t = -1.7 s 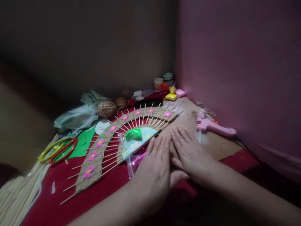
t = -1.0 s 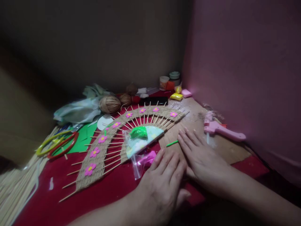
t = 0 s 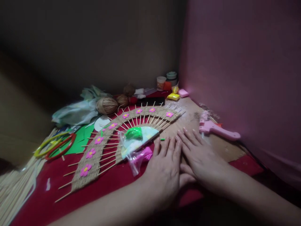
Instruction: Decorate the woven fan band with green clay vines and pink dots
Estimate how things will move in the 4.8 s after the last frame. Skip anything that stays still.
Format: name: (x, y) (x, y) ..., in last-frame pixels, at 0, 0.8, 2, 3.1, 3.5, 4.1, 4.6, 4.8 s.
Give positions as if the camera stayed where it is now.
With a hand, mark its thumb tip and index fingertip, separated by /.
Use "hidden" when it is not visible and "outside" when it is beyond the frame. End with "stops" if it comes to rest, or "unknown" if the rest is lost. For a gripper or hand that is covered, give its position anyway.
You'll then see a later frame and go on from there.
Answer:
thin green clay strand: (163, 140) (171, 144) (171, 145) (173, 141) (170, 146) (173, 144) (173, 144) (169, 138)
left hand: (197, 176)/(180, 142) (192, 185)/(176, 148) (190, 185)/(178, 149) (166, 143)/(164, 143) (184, 173)/(167, 148) (162, 144)/(160, 146) (163, 141)/(161, 146) (157, 134)/(157, 139)
right hand: (174, 162)/(174, 137) (171, 172)/(173, 144) (176, 171)/(174, 147) (185, 139)/(181, 142) (176, 165)/(175, 145) (187, 142)/(187, 146) (185, 138)/(185, 147) (181, 134)/(179, 139)

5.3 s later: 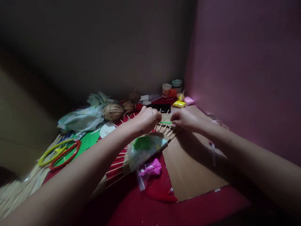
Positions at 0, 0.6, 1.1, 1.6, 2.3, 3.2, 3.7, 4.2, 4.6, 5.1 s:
thin green clay strand: (165, 123) (163, 121) (165, 122) (167, 124) (169, 126) (178, 159) (181, 155) (176, 155) stops
left hand: (157, 120)/(158, 125) (155, 117)/(157, 120) (157, 116)/(158, 120) (158, 119)/(160, 121) (159, 122)/(160, 127) (171, 165)/(169, 166) stops
right hand: (176, 123)/(172, 126) (172, 122)/(169, 125) (173, 123)/(172, 125) (175, 124)/(173, 126) (178, 125)/(177, 128) (181, 196)/(181, 157) (178, 187)/(179, 154) (174, 188)/(177, 152) (174, 192)/(177, 154) (175, 186)/(176, 152)

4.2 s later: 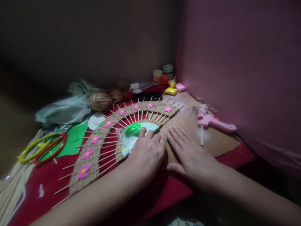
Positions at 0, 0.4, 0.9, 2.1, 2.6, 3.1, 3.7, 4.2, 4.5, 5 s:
thin green clay strand: (167, 139) (167, 140) (167, 140) (163, 122) (156, 112) (157, 111) (157, 112) (157, 112) (154, 110) (153, 110)
left hand: (163, 149)/(160, 149) (164, 149)/(161, 149) (163, 149)/(161, 147) (151, 119)/(150, 123) (146, 109)/(145, 111) (149, 112)/(146, 112) (149, 113)/(146, 111) (149, 105)/(147, 110) (150, 104)/(148, 107) (152, 106)/(150, 108)
right hand: (165, 167)/(168, 136) (165, 170)/(168, 138) (166, 166)/(167, 136) (174, 116)/(175, 121) (165, 109)/(166, 113) (167, 107)/(166, 112) (167, 109)/(166, 113) (167, 108)/(163, 110) (157, 111)/(157, 112) (156, 109)/(156, 112)

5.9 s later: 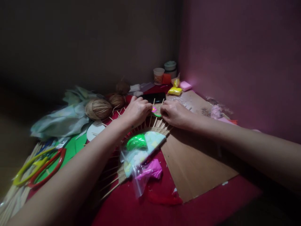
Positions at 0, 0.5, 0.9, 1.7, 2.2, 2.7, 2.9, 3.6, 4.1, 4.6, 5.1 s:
thin green clay strand: (158, 116) (158, 116) (158, 116) (160, 116) (160, 116) (161, 115) (162, 116) (167, 117) (169, 116) (171, 117) (162, 116)
left hand: (151, 110)/(149, 113) (152, 110)/(151, 112) (148, 111)/(147, 114) (149, 111)/(152, 113) (152, 113)/(154, 114) (156, 114)/(155, 117) (155, 115)/(154, 117) (159, 119)/(159, 122) (166, 123)/(165, 122) (169, 126)/(170, 123) (151, 112)/(153, 110)
right hand: (162, 113)/(160, 115) (164, 114)/(163, 118) (164, 114)/(162, 116) (168, 111)/(164, 113) (167, 114)/(166, 116) (166, 114)/(165, 117) (168, 111)/(166, 114) (181, 113)/(176, 114) (174, 116)/(171, 119) (176, 115)/(174, 119) (185, 106)/(183, 98)

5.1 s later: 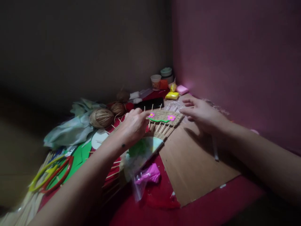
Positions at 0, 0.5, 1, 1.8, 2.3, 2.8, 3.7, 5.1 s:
left hand: (148, 119)/(151, 116) (141, 124)/(145, 122) (155, 132)/(152, 132) (150, 127)/(149, 127) (143, 121)/(149, 116) (148, 130)/(153, 119) (149, 127)/(156, 120) (155, 129)/(168, 120)
right hand: (180, 110)/(178, 103) (180, 113)/(180, 100) (180, 113)/(181, 116) (164, 112)/(162, 116) unknown

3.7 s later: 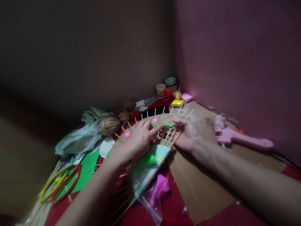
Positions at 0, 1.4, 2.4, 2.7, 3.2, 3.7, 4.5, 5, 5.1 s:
left hand: (157, 135)/(163, 127) (162, 137)/(175, 128) (151, 136)/(159, 126) (150, 135)/(156, 123) (148, 135)/(156, 125) (146, 133)/(153, 123) (146, 133)/(153, 122) (169, 136)/(175, 126) (171, 136)/(175, 126)

